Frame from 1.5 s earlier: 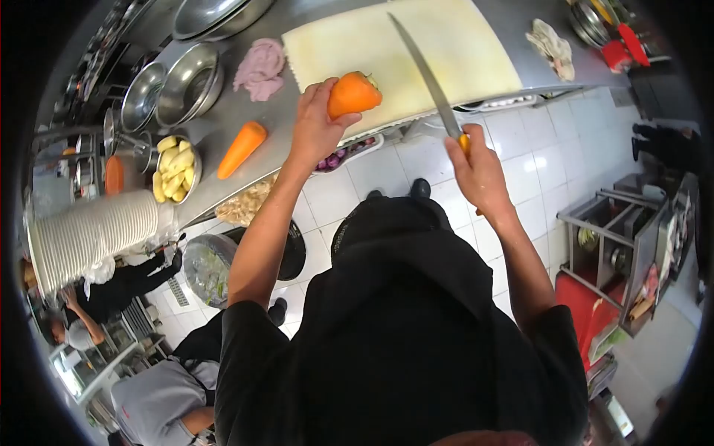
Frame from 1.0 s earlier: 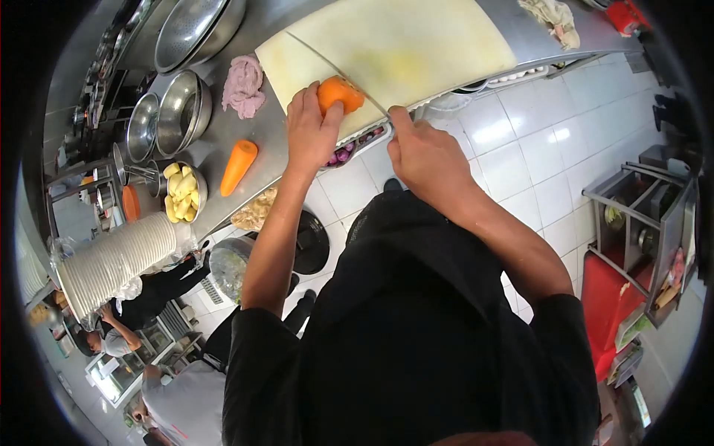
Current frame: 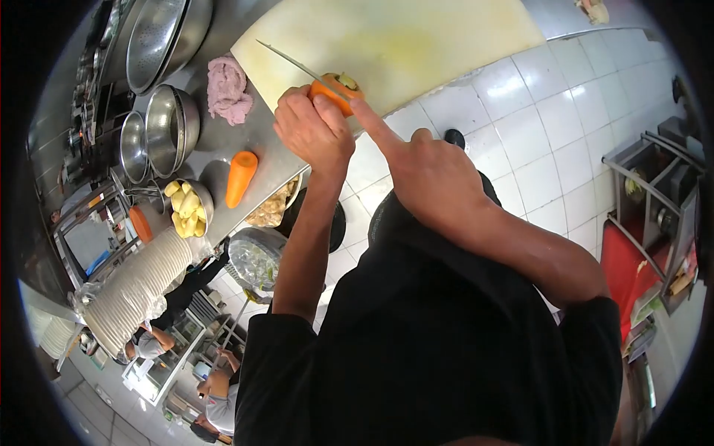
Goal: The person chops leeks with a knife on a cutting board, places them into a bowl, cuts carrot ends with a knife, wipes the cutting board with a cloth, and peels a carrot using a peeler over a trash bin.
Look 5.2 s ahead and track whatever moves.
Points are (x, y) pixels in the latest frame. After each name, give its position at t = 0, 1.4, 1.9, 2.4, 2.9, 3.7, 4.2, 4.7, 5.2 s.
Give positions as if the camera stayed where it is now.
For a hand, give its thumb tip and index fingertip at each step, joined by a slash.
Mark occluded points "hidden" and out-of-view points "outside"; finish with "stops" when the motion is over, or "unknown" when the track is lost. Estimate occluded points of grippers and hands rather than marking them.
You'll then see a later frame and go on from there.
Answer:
knife with yellow handle: (320, 78) (303, 62) (303, 60) (325, 67) outside outside stops
thick carrot: (329, 96) (325, 90) (326, 87) (327, 88) (332, 102) (265, 212) (257, 289) (290, 317) (225, 303)
carrot end slice: hidden hidden hidden (411, 36) (411, 36) (394, 52) (344, 169) (271, 261) (266, 267)
left hand: (322, 97)/(311, 90) (316, 89)/(311, 88) (314, 82)/(308, 85) (306, 78)/(303, 80) (356, 111)/(313, 74) (230, 227)/(246, 189) (239, 300)/(245, 278) (276, 325)/(280, 310) (215, 309)/(214, 296)
right hand: (409, 162)/(367, 102) (387, 128)/(337, 79) (381, 115)/(334, 67) (381, 104)/(347, 57) (442, 24)/outside (388, 59)/(378, 38) (317, 207)/(311, 194) (249, 291)/(247, 277) (320, 222)/(323, 215)

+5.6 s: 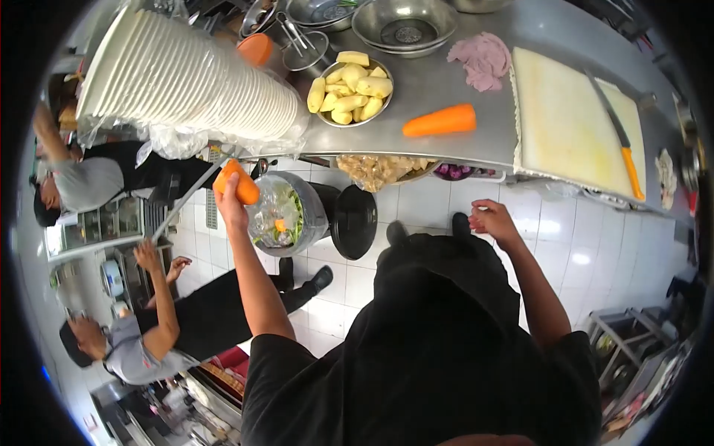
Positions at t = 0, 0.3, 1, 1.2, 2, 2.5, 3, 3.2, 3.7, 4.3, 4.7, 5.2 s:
thick carrot: (238, 184) (228, 170) (232, 198) (241, 211) (240, 235) (253, 211) (263, 189) (264, 186) (344, 184) (393, 214) (389, 283) (386, 272)
white cloth: (666, 178) (666, 178) (666, 178) (666, 178) (666, 178) (666, 178) (666, 178) (666, 178) (666, 178) (665, 169) (655, 171) (575, 76)
peeler on colorful chain: hidden hidden hidden hidden (302, 188) (331, 179) hidden hidden hidden hidden hidden hidden
left hand: (233, 174)/(228, 169) (226, 163)/(219, 155) (222, 196)/(227, 181) (231, 215)/(230, 190) (227, 257)/(235, 198) (239, 224)/(249, 177) (259, 182)/(258, 170) (260, 180)/(257, 167) (345, 186)/(346, 163) (402, 213)/(386, 196) (406, 279)/(392, 273) (398, 270)/(387, 265)
right hand: (473, 208)/(471, 206) (444, 231)/(443, 228) (359, 214)/(358, 226) (318, 199)/(322, 229) (305, 177)/(297, 186) (344, 185)/(338, 192) (506, 228)/(497, 220) (547, 216)/(539, 209) (616, 202)/(613, 197) (675, 176)/(672, 181) (660, 170)/(662, 168) (585, 83)/(582, 71)

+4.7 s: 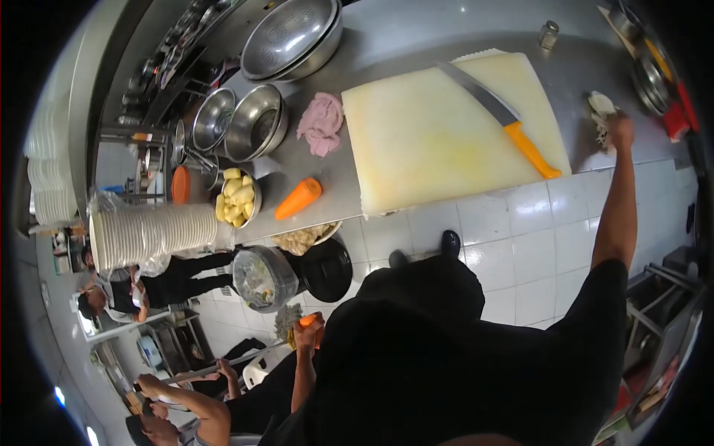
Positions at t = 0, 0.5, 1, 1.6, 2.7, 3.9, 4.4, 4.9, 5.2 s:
thick carrot: (311, 327) (317, 317) (298, 300) (303, 284) (285, 298) (302, 290) (304, 311) (284, 334) (260, 348)
white cloth: (602, 116) (418, 77) (440, 143) (378, 187) (390, 140) (406, 183) (410, 145) (394, 158) (394, 158)
left hand: (321, 322)/(316, 318) (325, 314)/(320, 311) (309, 302)/(308, 296) (311, 280)/(302, 271) (292, 299)/(291, 292) (308, 290)/(304, 280) (307, 307)/(300, 301) (279, 329)/(279, 325) (248, 352)/(254, 340)
right hand: (608, 111)/(612, 107) (431, 78)/(424, 66) (462, 153)/(453, 141) (395, 195)/(391, 183) (371, 146)/(363, 130) (415, 194)/(405, 184) (418, 158)/(415, 137) (294, 175)/(285, 163) (260, 268)/(261, 261)

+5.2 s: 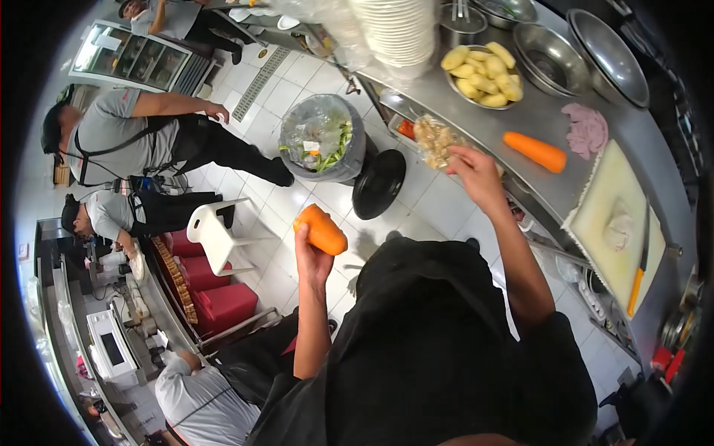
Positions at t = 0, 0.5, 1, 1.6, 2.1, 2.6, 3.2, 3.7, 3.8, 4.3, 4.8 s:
thick carrot: (320, 230) (269, 223) (272, 218) (248, 162) (249, 141) (240, 141) (244, 142) (246, 149) (248, 151) (249, 136) (244, 117)
peeler on colorful chain: hidden (370, 101) (355, 100) (298, 73) (274, 132) (230, 123) (231, 125) (234, 132) (236, 134) (274, 93) (269, 97)
left hand: (302, 224)/(316, 211) (255, 216)/(267, 203) (256, 216)/(263, 203) (234, 156)/(241, 147) (237, 127)/(260, 125) (230, 125)/(241, 123) (234, 128)/(249, 122) (234, 136)/(250, 130) (235, 138)/(250, 132) (241, 122)/(259, 122) (239, 103)/(252, 105)
right hand: (453, 158)/(449, 149) (376, 99)/(368, 108) (356, 95)/(352, 94) (304, 78)/(294, 73) (279, 123)/(273, 125) (229, 111)/(228, 110) (229, 114)/(229, 112) (231, 122)/(232, 121) (231, 123)/(234, 121) (270, 86)/(271, 89) (269, 86)/(271, 88)

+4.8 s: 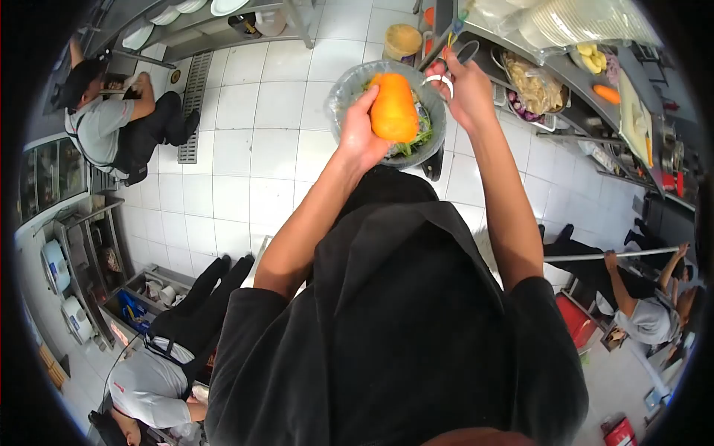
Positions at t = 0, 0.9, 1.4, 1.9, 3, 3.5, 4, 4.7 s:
thick carrot: (394, 108) (417, 114) (406, 122) (433, 108) (412, 113) (407, 125) (392, 118) (413, 110)
peeler on colorful chain: (451, 70) (449, 85) (443, 52) (471, 93) (453, 94) (439, 77) (440, 66) (447, 95)
left hand: (375, 85)/(400, 85) (400, 90)/(422, 87) (385, 98)/(412, 99) (417, 84)/(444, 84) (391, 86)/(422, 86) (386, 98)/(414, 97) (369, 98)/(398, 96) (392, 86)/(422, 83)
right hand: (452, 54)/(443, 56) (452, 72)/(442, 71) (438, 46)/(435, 49) (481, 73)/(467, 70) (463, 74)/(449, 70) (436, 58)/(430, 61) (439, 48)/(432, 50) (452, 74)/(440, 70)

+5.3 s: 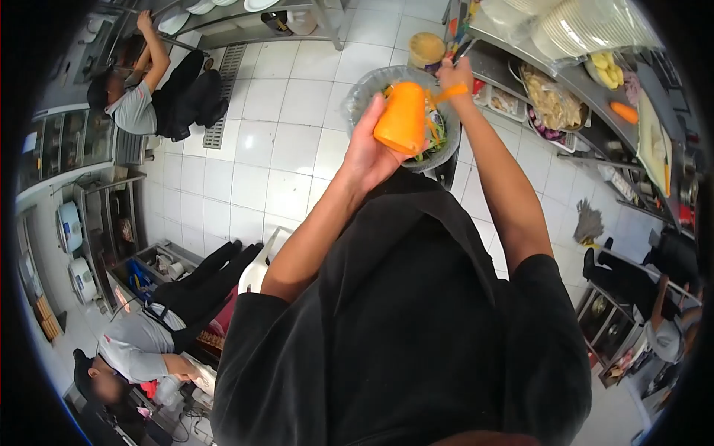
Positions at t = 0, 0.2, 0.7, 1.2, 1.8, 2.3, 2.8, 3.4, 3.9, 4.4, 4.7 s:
thick carrot: (402, 118) (397, 117) (410, 108) (405, 124) (401, 116) (413, 110) (406, 119) (415, 94) (426, 96) (421, 124) (411, 123)
peeler on colorful chain: (454, 59) (457, 58) (441, 93) (434, 83) (444, 81) (443, 98) (448, 62) (472, 85) (464, 89) (448, 70) (467, 59)
left hand: (379, 99)/(413, 100) (380, 97)/(407, 99) (396, 85)/(422, 85) (389, 101)/(413, 98) (383, 100)/(406, 98) (395, 88)/(421, 88) (390, 102)/(421, 106) (399, 74)/(424, 76) (409, 74)/(434, 77) (410, 106)/(430, 105) (424, 137)/(418, 105)
right hand: (442, 59)/(451, 63) (450, 55)/(450, 55) (451, 72)/(439, 70) (436, 62)/(433, 67) (448, 60)/(438, 60) (450, 78)/(439, 74) (438, 62)/(443, 63) (485, 71)/(473, 66) (471, 73)/(460, 71) (444, 63)/(445, 66) (466, 43)/(461, 46)

